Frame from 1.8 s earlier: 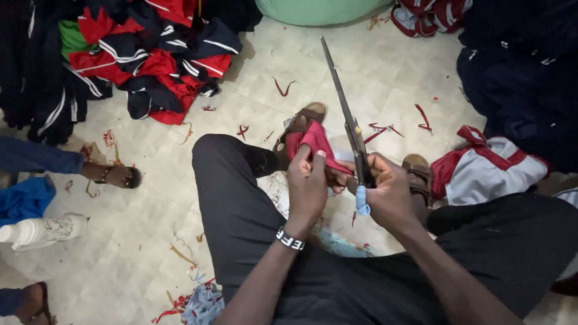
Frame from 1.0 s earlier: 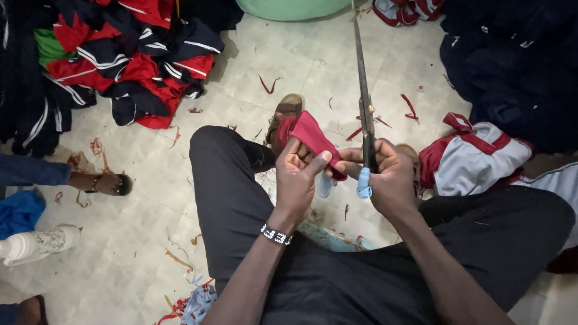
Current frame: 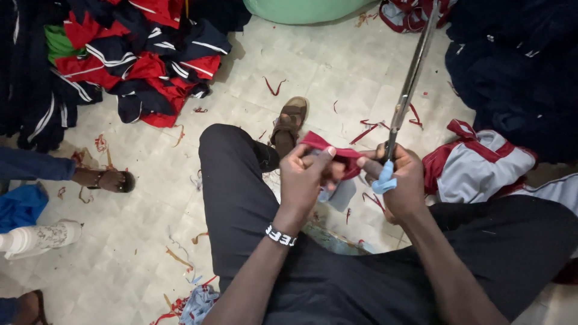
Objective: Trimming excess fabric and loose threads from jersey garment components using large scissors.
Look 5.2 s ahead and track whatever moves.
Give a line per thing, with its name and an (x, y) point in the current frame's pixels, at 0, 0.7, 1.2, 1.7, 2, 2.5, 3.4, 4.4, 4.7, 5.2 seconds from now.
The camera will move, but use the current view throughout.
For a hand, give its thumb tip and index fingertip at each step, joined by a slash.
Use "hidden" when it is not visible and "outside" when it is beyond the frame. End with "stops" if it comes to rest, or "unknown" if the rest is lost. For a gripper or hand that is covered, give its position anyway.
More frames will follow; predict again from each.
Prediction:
large tailor scissors: (402, 107) (373, 119) (406, 98) (389, 109) (387, 111) (395, 110) (427, 95) (356, 169) (360, 165) (368, 166)
maroon and pale blue jersey: (333, 161) (345, 183) (354, 190) (350, 202) (344, 197) (344, 163) (346, 170) (289, 120) (286, 113) (292, 120)
left hand: (331, 150)/(325, 146) (331, 146)/(338, 154) (350, 156)/(356, 163) (349, 165)/(346, 176) (349, 166)/(349, 175) (334, 147)/(334, 161) (336, 154)/(340, 163) (276, 119)/(280, 121) (284, 119)/(281, 118) (281, 118)/(280, 116)
right hand: (359, 161)/(378, 157) (347, 169)/(365, 161) (373, 161)/(382, 149) (359, 167)/(376, 155) (361, 168)/(379, 159) (350, 166)/(377, 158) (375, 149)/(394, 146) (348, 214)/(378, 202) (354, 206)/(378, 203) (375, 211)/(388, 193)

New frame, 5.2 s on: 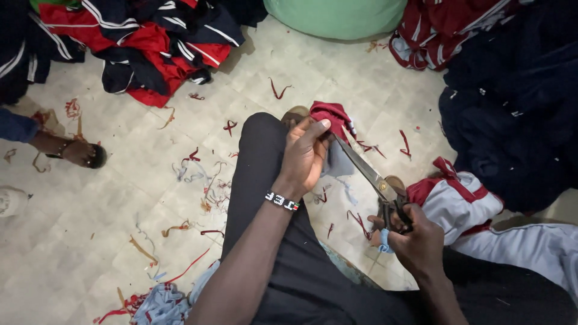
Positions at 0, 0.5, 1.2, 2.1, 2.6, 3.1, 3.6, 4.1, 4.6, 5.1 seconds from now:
large tailor scissors: (384, 188) (386, 194) (393, 194) (387, 200) (387, 200) (383, 200) (398, 181) (401, 129) (411, 122) (371, 138)
maroon and pale blue jersey: (334, 129) (338, 149) (334, 163) (333, 183) (327, 174) (334, 182) (337, 179) (360, 199) (367, 168) (345, 151)
left hand: (323, 124)/(322, 122) (328, 132)/(318, 135) (334, 138)/(333, 139) (329, 143)/(337, 138) (329, 143)/(327, 140) (327, 140)/(327, 140) (345, 145)/(341, 146) (367, 190)/(366, 173) (378, 163)/(375, 160) (344, 130)/(344, 143)
right hand: (383, 231)/(400, 217) (375, 238)/(401, 219) (402, 238)/(412, 226) (395, 245)/(408, 225) (384, 246)/(405, 225) (380, 245)/(395, 230) (379, 220)/(400, 216) (370, 173)/(385, 171) (377, 165)/(396, 162) (350, 176)/(365, 175)

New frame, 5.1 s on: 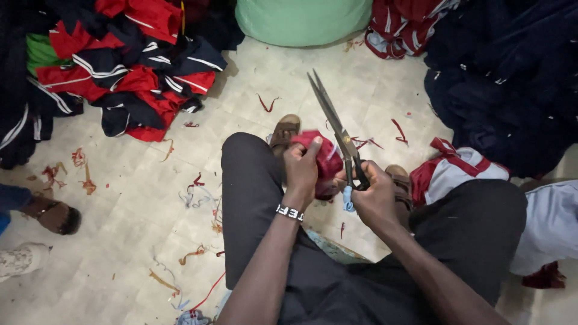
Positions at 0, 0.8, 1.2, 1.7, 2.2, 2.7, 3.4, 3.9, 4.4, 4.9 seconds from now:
large tailor scissors: (345, 142) (349, 172) (348, 172) (346, 173) (347, 174) (348, 177) stops
maroon and pale blue jersey: (323, 158) (311, 131) (315, 128) (314, 132) (315, 129) (315, 135) (324, 140) (326, 141) (324, 130) (328, 137)
left hand: (318, 138)/(321, 151) (321, 139)/(311, 115) (319, 148)/(313, 106) (318, 147)/(312, 109) (316, 148)/(309, 108) (322, 150)/(315, 112) (327, 158)/(333, 126) (329, 156)/(329, 134) (322, 150)/(326, 118) (325, 157)/(328, 126)
right hand: (332, 181)/(347, 177) (344, 212)/(361, 209) (341, 212)/(360, 208) (339, 217)/(359, 209) (338, 215)/(359, 210) (339, 216)/(361, 213) (341, 219)/(363, 216) (340, 223)/(361, 220) (340, 227)/(365, 223) (342, 229)/(361, 225)

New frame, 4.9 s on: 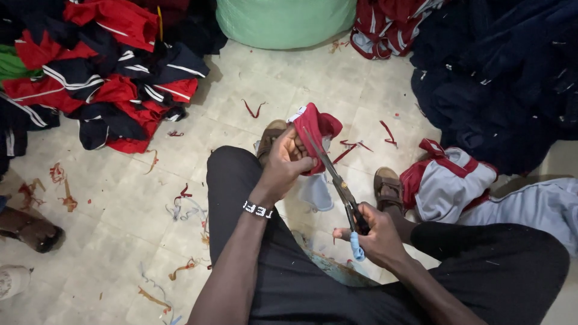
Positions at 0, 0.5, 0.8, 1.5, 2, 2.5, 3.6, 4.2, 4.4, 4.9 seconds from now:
maroon and pale blue jersey: (317, 142) (317, 143) (315, 149) (299, 133) (301, 134) (300, 136) (297, 133) (300, 139) (304, 143) (315, 146)
left hand: (315, 162)/(316, 131) (316, 167)/(321, 132) (311, 148)/(317, 141) (301, 149)/(295, 111) (304, 155)/(299, 117) (307, 158)/(297, 113) (291, 137)/(291, 118) (301, 148)/(295, 115) (303, 151)/(293, 117) (312, 154)/(317, 140)

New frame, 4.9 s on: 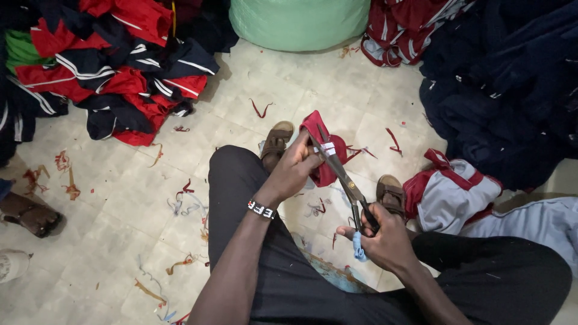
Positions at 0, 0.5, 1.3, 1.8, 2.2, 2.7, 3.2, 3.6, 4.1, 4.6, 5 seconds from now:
large tailor scissors: (350, 186) (347, 185) (410, 128) (487, 109) (457, 130) (471, 120) (467, 120) (445, 123) (400, 156) (419, 129) (444, 126)
maroon and pale blue jersey: (324, 150) (323, 150) (363, 169) (436, 184) (430, 202) (424, 197) (418, 196) (397, 197) (327, 170) (367, 200) (374, 185)
left hand: (321, 157)/(327, 143) (320, 157)/(325, 131) (372, 211)/(395, 200) (371, 210)/(371, 165) (380, 206)/(384, 159) (371, 185)/(377, 181) (382, 184)/(386, 165) (357, 172)/(363, 176) (322, 138)/(325, 140) (306, 147)/(308, 151) (357, 178)/(348, 174)
right hand: (339, 232)/(364, 227) (338, 232)/(361, 232) (395, 173)/(390, 178) (427, 204)/(423, 207) (438, 237)/(435, 238) (440, 241)/(438, 241) (437, 180)/(436, 181) (429, 173)/(431, 174) (371, 197)/(391, 194) (384, 167)/(394, 168) (397, 165)/(411, 167)

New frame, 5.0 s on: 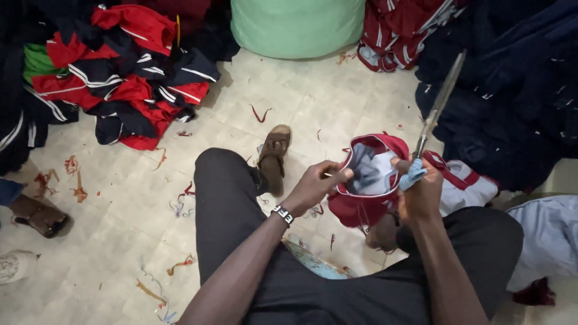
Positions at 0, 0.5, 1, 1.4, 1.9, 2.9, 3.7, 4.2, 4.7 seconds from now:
large tailor scissors: (431, 122) (405, 129) (389, 147) (398, 149) (398, 134) (376, 131) (404, 125) (391, 128) (395, 127)
maroon and pale blue jersey: (368, 181) (373, 200) (339, 179) (345, 176) (369, 196) (346, 185) (353, 203) (348, 190) (348, 186)
left hand: (352, 174)/(344, 173) (379, 211)/(364, 144) (332, 159)/(328, 159) (337, 162)/(336, 156) (369, 193)/(375, 165) (346, 172)/(346, 172) (360, 191)/(362, 193) (344, 166)/(344, 165) (340, 170)/(343, 171)
right hand: (389, 160)/(402, 162) (384, 169)/(389, 163) (366, 190)/(378, 189) (375, 172)/(381, 176) (379, 177)/(386, 170) (350, 177)/(366, 173) (375, 168)/(393, 165) (361, 171)/(380, 169) (366, 167)/(382, 167)

